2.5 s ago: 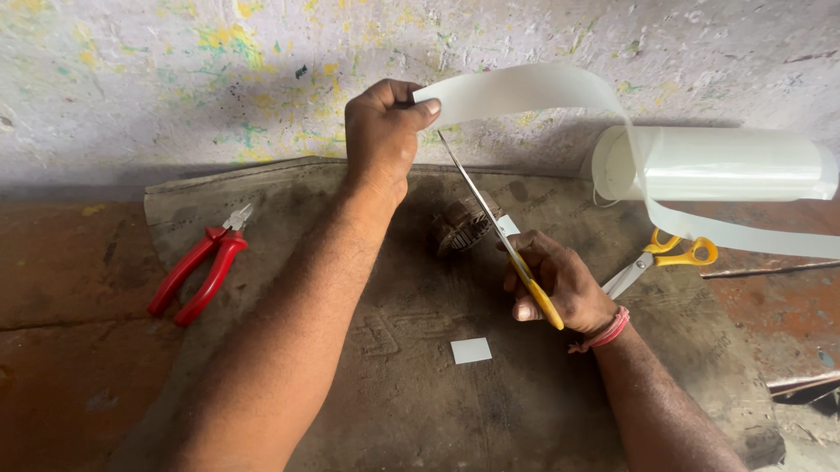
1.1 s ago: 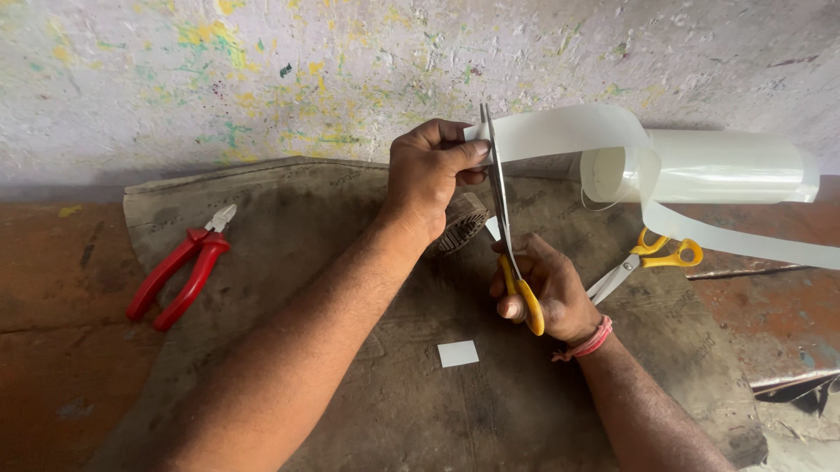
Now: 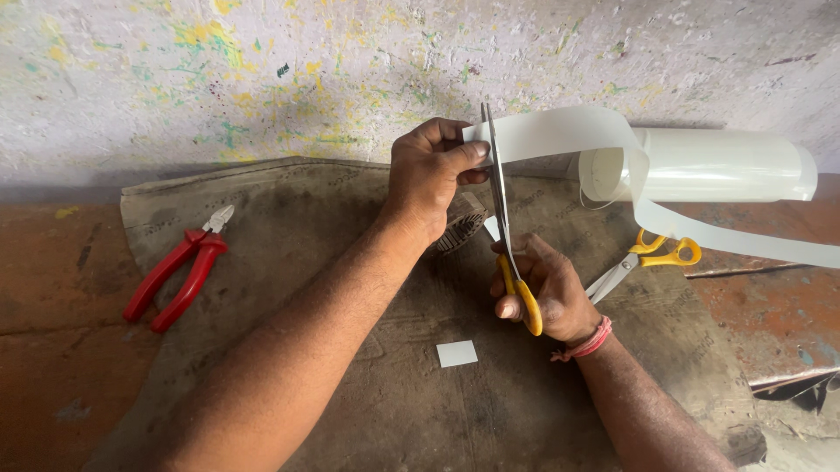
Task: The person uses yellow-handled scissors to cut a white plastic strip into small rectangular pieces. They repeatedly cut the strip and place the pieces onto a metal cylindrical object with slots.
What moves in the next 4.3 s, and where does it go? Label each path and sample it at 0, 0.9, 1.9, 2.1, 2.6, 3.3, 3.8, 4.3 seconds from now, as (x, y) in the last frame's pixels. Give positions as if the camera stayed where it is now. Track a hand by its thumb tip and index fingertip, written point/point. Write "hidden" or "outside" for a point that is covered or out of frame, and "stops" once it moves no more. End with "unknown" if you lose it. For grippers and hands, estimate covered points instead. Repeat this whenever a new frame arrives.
large yellow-handled scissors: (507, 243) (508, 242) (507, 245) (507, 247) (507, 248) (507, 245) (591, 208) (554, 218)
long white plastic strip: (638, 160) (642, 161) (624, 175) (622, 178) (622, 187) (617, 194) (657, 233) (645, 228)
small white plastic rectangle: hidden hidden hidden hidden hidden (472, 151) (451, 233) (433, 305)
left hand: (481, 145)/(477, 141) (484, 146)/(479, 143) (478, 147)/(472, 148) (480, 148)/(474, 147) (481, 149)/(475, 147) (480, 149)/(471, 147) (491, 217)/(503, 219) (487, 161)/(488, 156)
right hand: (498, 311)/(494, 249) (493, 308)/(496, 251) (493, 312)/(495, 253) (494, 313)/(495, 253) (495, 314)/(495, 255) (500, 316)/(498, 258) (549, 253)/(568, 208) (539, 289)/(532, 233)

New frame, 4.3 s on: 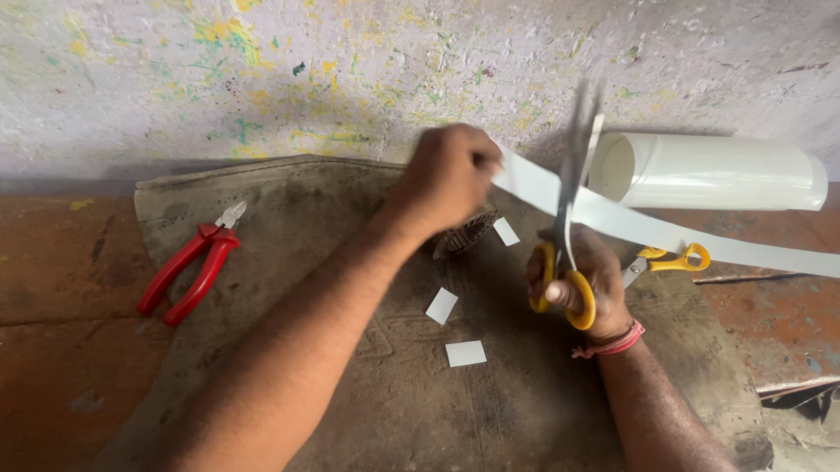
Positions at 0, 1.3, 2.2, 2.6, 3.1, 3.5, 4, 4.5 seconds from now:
large yellow-handled scissors: (564, 220) (543, 229) (518, 242) stops
long white plastic strip: (656, 232) (644, 179) (640, 181) stops
right hand: (549, 291)/(542, 236) (537, 294)/(526, 240) (506, 312)/(505, 252) stops

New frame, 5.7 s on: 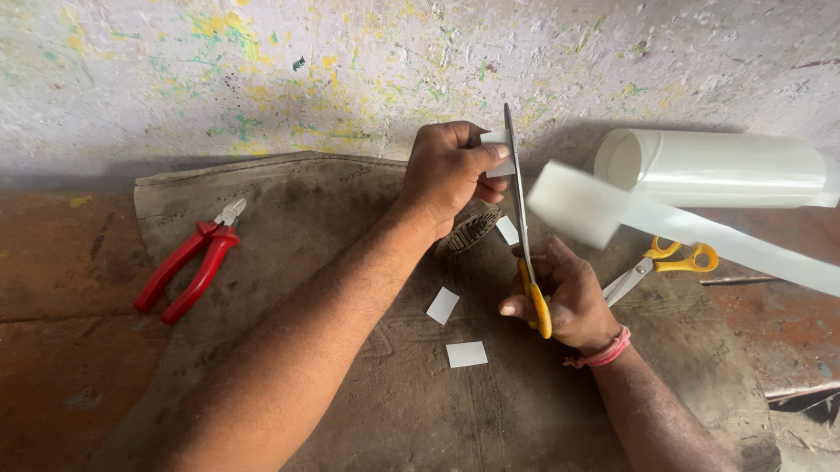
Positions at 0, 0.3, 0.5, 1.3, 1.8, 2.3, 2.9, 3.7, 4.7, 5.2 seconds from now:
large yellow-handled scissors: (525, 241) (538, 223) (552, 221) (532, 226) (531, 225) (529, 224) (524, 234) (528, 241) (520, 234) (529, 232)
long white plastic strip: (656, 218) (656, 218) (656, 218) (776, 241) (769, 232) (766, 212) (649, 238) (625, 255) (664, 185) (676, 237)
small white plastic rectangle: (497, 152) (499, 246) (460, 310) stops
left hand: (504, 147)/(502, 154) (489, 246)/(492, 237) (495, 235)/(498, 223) (702, 350)/(707, 325) (682, 340)/(684, 307) (718, 316)/(703, 304) (528, 103)/(521, 86) (478, 117)/(462, 96) (474, 95)/(460, 70) (509, 137)/(509, 140)
right hand: (504, 308)/(516, 253) (517, 294)/(527, 241) (524, 283)/(532, 239) (513, 264)/(522, 242) (513, 263)/(523, 242) (513, 264)/(521, 241) (508, 273)/(515, 248) (510, 278)/(512, 244) (536, 309)/(511, 252) (533, 297)/(517, 247)

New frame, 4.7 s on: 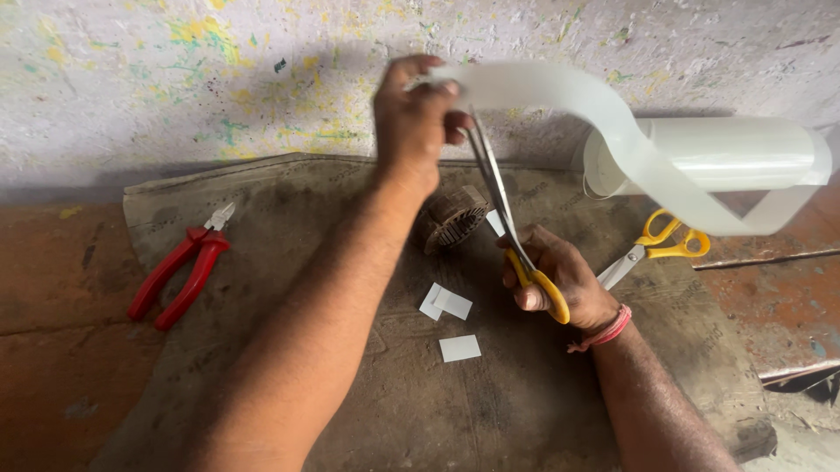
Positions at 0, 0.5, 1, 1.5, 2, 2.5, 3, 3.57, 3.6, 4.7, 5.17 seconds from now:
large yellow-handled scissors: (508, 226) (517, 223) (524, 219) (520, 225) (520, 226) (521, 226) (523, 225) (518, 227) (519, 226) (569, 202) (527, 218)
long white plastic strip: (650, 170) (665, 222) (682, 173) (689, 171) (684, 177) (682, 178) (681, 179) (678, 176) (679, 174) (672, 252) (651, 247)
left hand: (456, 88)/(441, 64) (493, 129)/(493, 132) (499, 146)/(498, 151) (499, 134)/(499, 140) (498, 134)/(498, 140) (499, 134)/(499, 140) (499, 133)/(499, 139) (497, 130)/(493, 134) (497, 130)/(493, 133) (512, 172)/(521, 169) (487, 124)/(487, 103)
right hand: (525, 299)/(501, 244) (523, 287)/(507, 239) (524, 283)/(510, 237) (505, 291)/(508, 238) (504, 291)/(508, 238) (504, 294)/(510, 240) (503, 293)/(512, 244) (504, 300)/(506, 243) (504, 300)/(506, 243) (540, 266)/(548, 216) (520, 290)/(517, 240)

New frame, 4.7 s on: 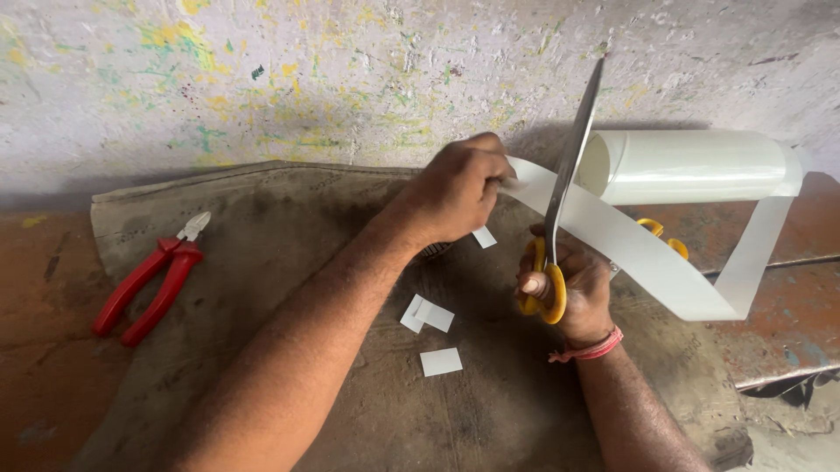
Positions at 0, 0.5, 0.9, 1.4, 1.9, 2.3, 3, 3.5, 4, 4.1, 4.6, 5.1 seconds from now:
large yellow-handled scissors: (554, 216) (511, 232) (491, 251) (506, 237) stops
long white plastic strip: (656, 269) (636, 264) (631, 194) (656, 198) (684, 170) (659, 203) stops
left hand: (497, 185)/(506, 182) (471, 136)/(471, 115) (433, 105)/(433, 91) (472, 130)/(463, 119) (483, 143)/(484, 136) stops
right hand: (524, 282)/(533, 230) (504, 307)/(501, 254) (542, 324)/(488, 284) (507, 306)/(494, 252) (501, 300)/(498, 246) (496, 302)/(493, 250) stops

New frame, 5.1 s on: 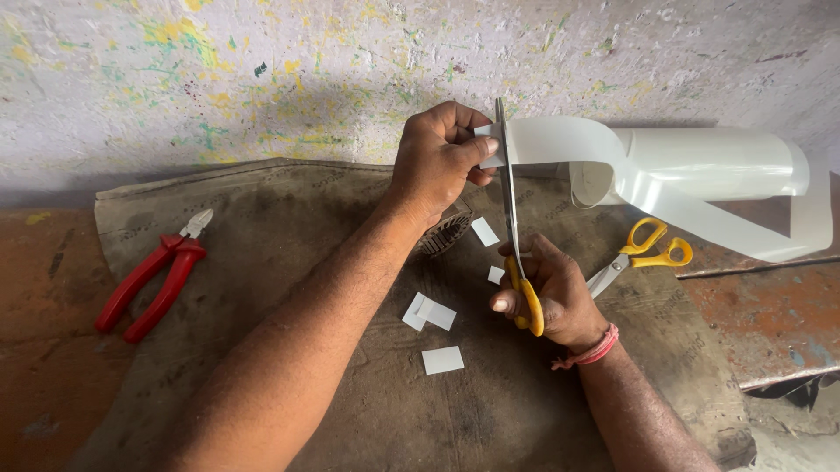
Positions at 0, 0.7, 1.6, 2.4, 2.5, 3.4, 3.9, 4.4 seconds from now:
large yellow-handled scissors: (513, 236) (509, 239) (542, 225) (511, 240) stops
long white plastic strip: (663, 201) (664, 204) (660, 253) (661, 201) stops
left hand: (490, 141)/(489, 132) (488, 139)/(482, 138) (488, 159)/(497, 155) (484, 138)/(480, 121) (487, 139)/(482, 121) stops
right hand: (494, 305)/(501, 253) (511, 320)/(496, 263) (553, 297)/(516, 243) (513, 310)/(498, 255) (506, 309)/(499, 253) stops

